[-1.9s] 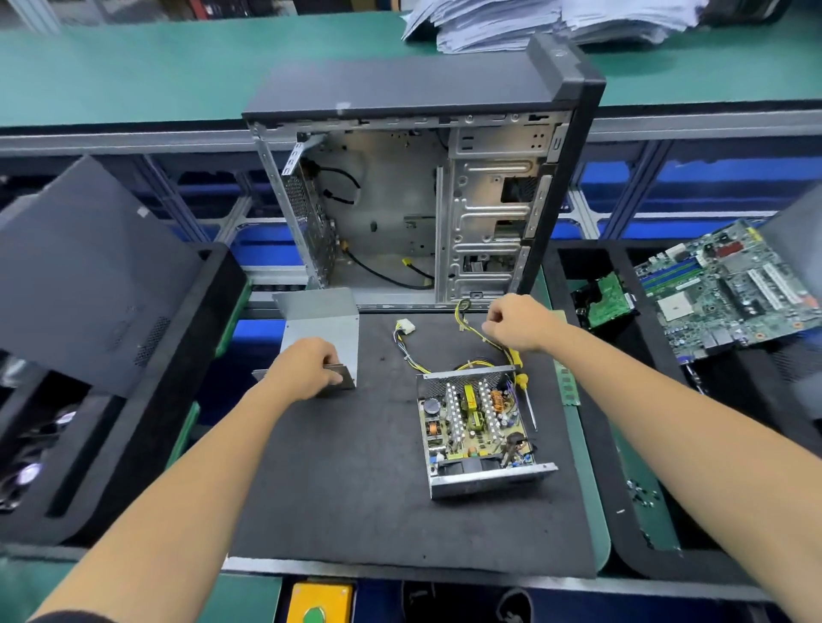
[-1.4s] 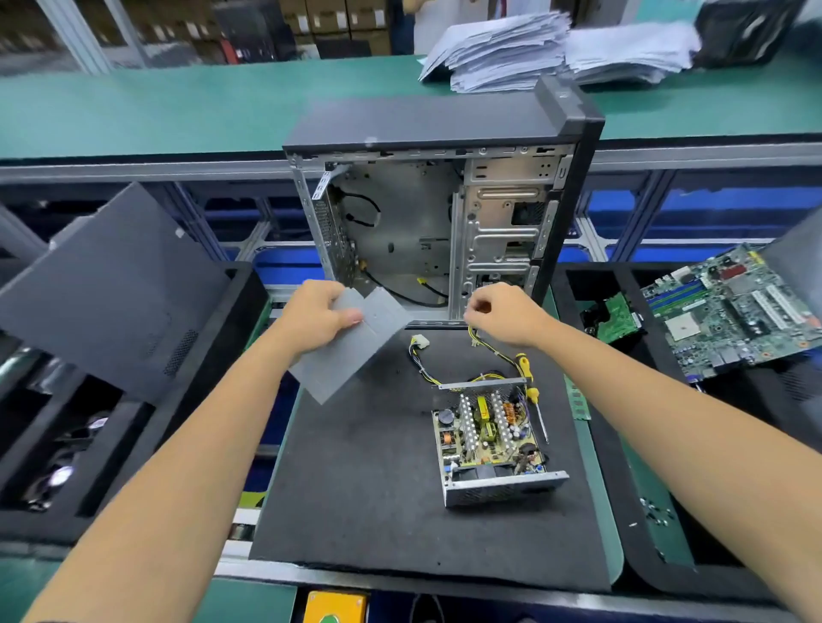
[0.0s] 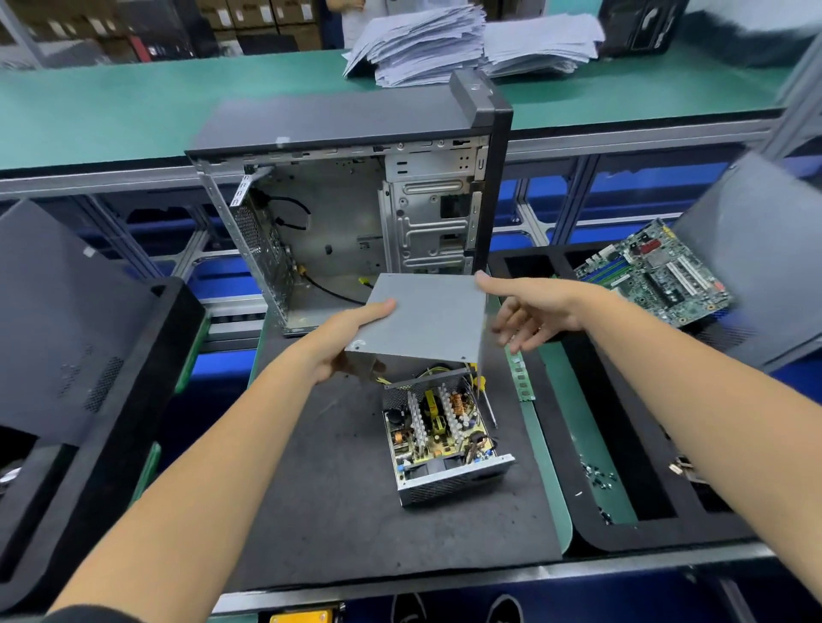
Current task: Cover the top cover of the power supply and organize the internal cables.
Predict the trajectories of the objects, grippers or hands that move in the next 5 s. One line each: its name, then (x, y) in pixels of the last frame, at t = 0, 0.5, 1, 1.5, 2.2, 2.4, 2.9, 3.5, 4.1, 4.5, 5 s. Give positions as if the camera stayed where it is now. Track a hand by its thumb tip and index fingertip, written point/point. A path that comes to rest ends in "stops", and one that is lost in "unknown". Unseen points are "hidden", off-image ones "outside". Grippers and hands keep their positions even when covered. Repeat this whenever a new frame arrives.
silver metal power supply cover: (424, 321) (442, 386) (422, 409) (430, 336) (444, 372) (442, 385) (444, 414) (442, 418) stops
left hand: (401, 307)/(402, 330) (432, 341)/(421, 352) (436, 364)/(432, 363) (342, 262)/(355, 293) (402, 351)/(407, 364) (401, 368)/(404, 383) (402, 395)/(408, 409) (401, 397)/(406, 415) (404, 400)/(407, 420) (407, 401)/(410, 421) (401, 397)/(400, 415)
right hand: (474, 276)/(494, 327) (427, 310)/(458, 319) (432, 348)/(447, 365) (474, 318)/(469, 335) (475, 342)/(465, 361) (468, 362)/(467, 369) (472, 389)/(467, 403) (465, 394)/(466, 407) (464, 394)/(472, 405) (467, 401)/(471, 407) (461, 397)/(463, 406)

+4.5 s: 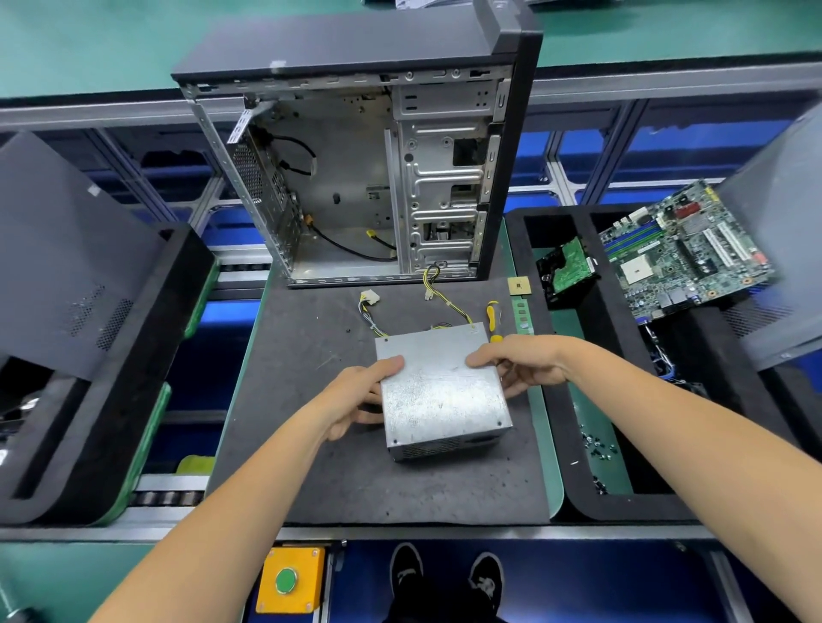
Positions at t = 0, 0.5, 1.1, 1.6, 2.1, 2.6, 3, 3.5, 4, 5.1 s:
left hand: (404, 360)/(408, 380) (399, 355)/(398, 373) (406, 352)/(403, 370) (404, 347)/(411, 372) (405, 344)/(395, 354) (399, 354)/(395, 361) (401, 359)/(394, 361) stops
right hand: (467, 364)/(471, 370) (461, 359)/(463, 368) (456, 351)/(468, 380) (451, 342)/(459, 373) (452, 353)/(458, 369) (449, 345)/(458, 369) (465, 332)/(465, 360) (473, 328)/(470, 354) (467, 339)/(472, 352) (468, 350)/(471, 367)

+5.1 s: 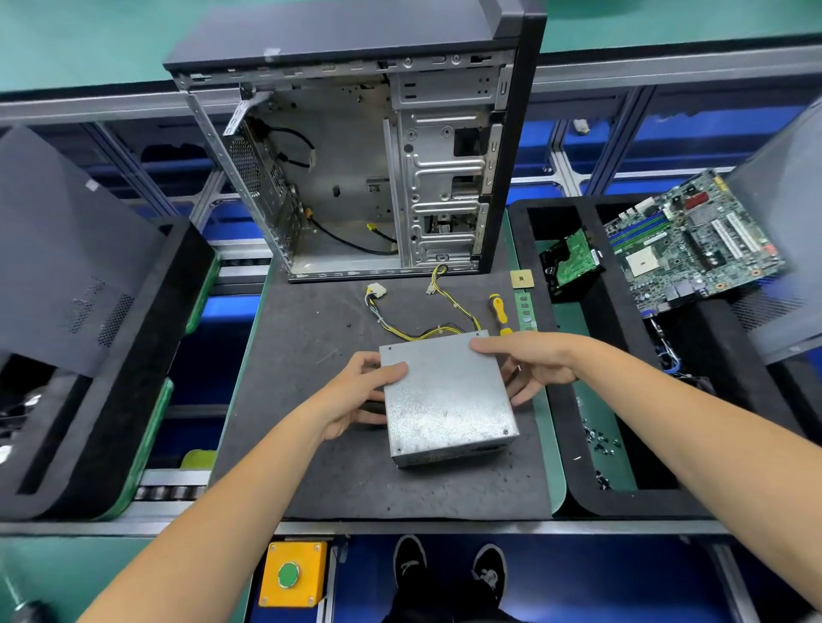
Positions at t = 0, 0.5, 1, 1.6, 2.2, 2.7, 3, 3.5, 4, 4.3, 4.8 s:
silver metal power supply cover: (447, 393) (447, 393) (426, 367) (426, 369) (432, 380) (432, 380) (430, 373) (425, 373) stops
power supply base with circuit board: (452, 456) (451, 456) (429, 426) stops
yellow and black power supply cable: (450, 298) (450, 298) (450, 298) (450, 298) (441, 277) (402, 273) (414, 268) (411, 269) (405, 282) (405, 283) (402, 275)
left hand: (406, 366)/(391, 361) (408, 366)/(405, 381) (406, 334)/(408, 351) (403, 328)/(384, 334) (465, 332)/(445, 313) (462, 333)/(445, 312) (433, 302)/(425, 291) (453, 303)/(436, 322) (435, 309)/(438, 329) (437, 307)/(436, 327) (447, 293)/(439, 306)
right hand: (469, 344)/(472, 362) (467, 359)/(470, 368) (441, 334)/(450, 342) (445, 341)/(450, 347) (456, 307)/(467, 313) (448, 313)/(458, 315) (440, 315)/(452, 317) (454, 317)/(457, 324) (466, 322)/(462, 324) (449, 302)/(452, 337) (449, 337)/(458, 339)

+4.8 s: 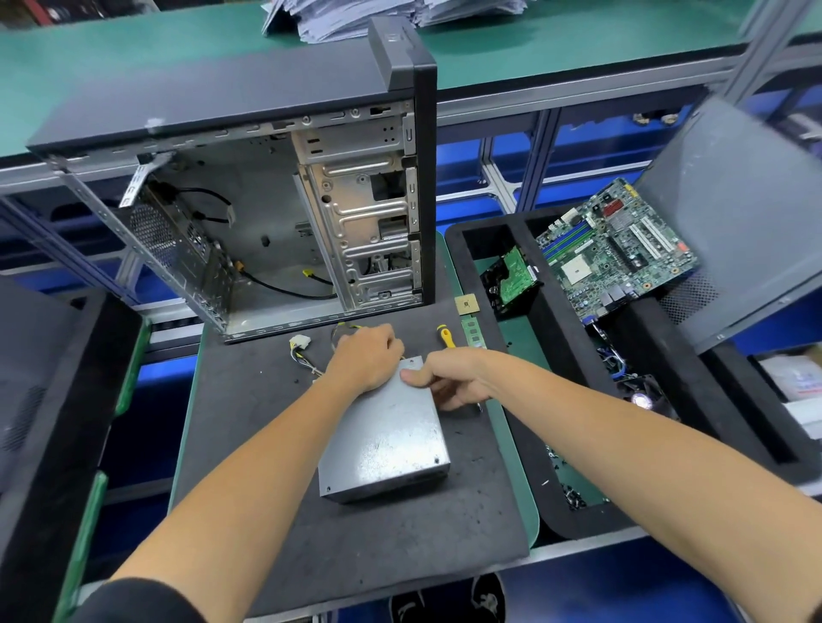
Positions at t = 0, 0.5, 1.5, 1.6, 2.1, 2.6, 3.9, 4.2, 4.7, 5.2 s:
yellow and black power supply cable: (340, 329) (379, 334) stops
left hand: (392, 335)/(387, 349) (319, 364)/(303, 377) (343, 366)/(342, 396) (342, 368)/(338, 400) (340, 366)/(340, 402) (339, 370)/(341, 406) (334, 381)/(328, 414) (335, 381)/(334, 412) (337, 381)/(332, 411) (340, 380)/(346, 401)
right hand: (400, 383)/(410, 383) (392, 386)/(401, 393) (390, 383)/(400, 395) (390, 382)/(400, 395) (390, 387)/(404, 393) (389, 388)/(409, 388) (392, 411)/(415, 420) (392, 386)/(402, 397) (402, 394)/(399, 392) (399, 396)/(403, 397)

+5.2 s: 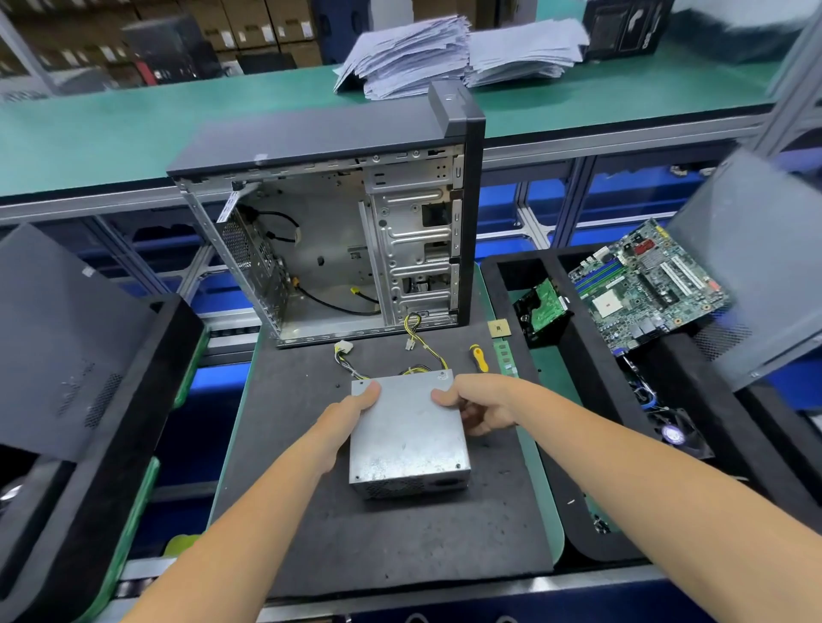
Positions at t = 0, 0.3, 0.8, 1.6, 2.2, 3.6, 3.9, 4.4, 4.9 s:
silver metal power supply cover: (407, 428) (408, 427) (408, 427) (408, 428) (407, 428) (414, 429) (418, 424) (420, 432) (421, 436)
yellow and black power supply cable: (421, 342) (418, 342) (374, 352) (427, 337) stops
left hand: (381, 382)/(383, 404) (379, 382)/(382, 406) (380, 382)/(380, 407) (381, 380)/(376, 407) (388, 382)/(377, 414) (378, 380)/(361, 414) (349, 382)/(356, 411) (368, 392)/(374, 377) (368, 391)/(374, 379)
right hand: (432, 402)/(436, 403) (440, 365)/(451, 373) (420, 369)/(440, 364) (413, 381)/(431, 389) (418, 383)/(434, 399) (437, 428)/(453, 440) (448, 379)/(460, 375) (390, 387)/(390, 380) (383, 459)/(384, 387)

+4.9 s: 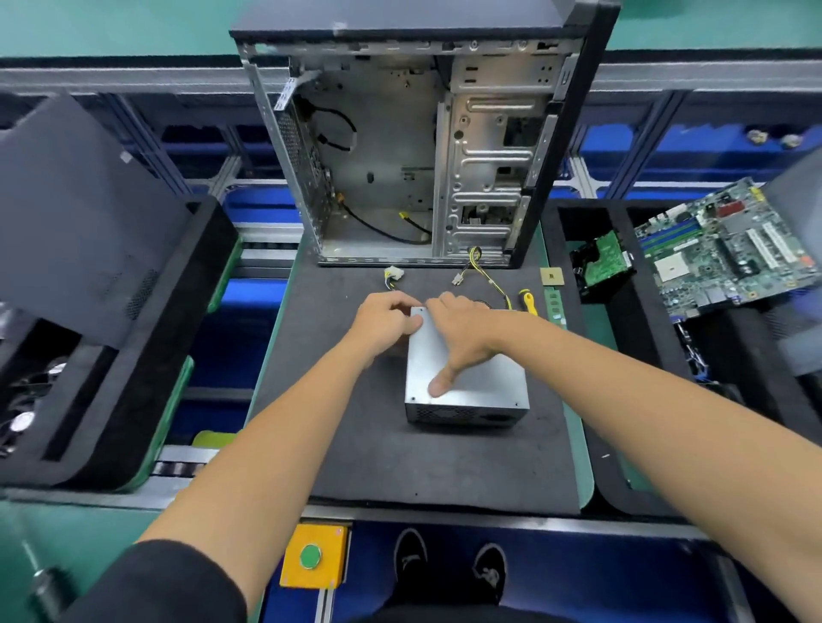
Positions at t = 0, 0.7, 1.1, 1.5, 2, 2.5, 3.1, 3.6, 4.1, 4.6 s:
left hand: (417, 320)/(425, 309) (418, 302)/(425, 309) (413, 305)/(423, 311) (403, 301)/(412, 306) (416, 310)/(418, 310) (413, 311)/(417, 311) (518, 285)/(525, 289) (633, 365)/(634, 371) (629, 405)/(630, 404) (629, 439)/(624, 418)
right hand: (429, 388)/(433, 318) (538, 271)/(519, 275) (509, 310)/(509, 314) (496, 313)/(496, 315) (475, 328)/(486, 311) (485, 339)/(483, 302) (600, 289)/(586, 297) (679, 366)/(665, 372) (665, 371)/(651, 372) (644, 351)/(636, 357)

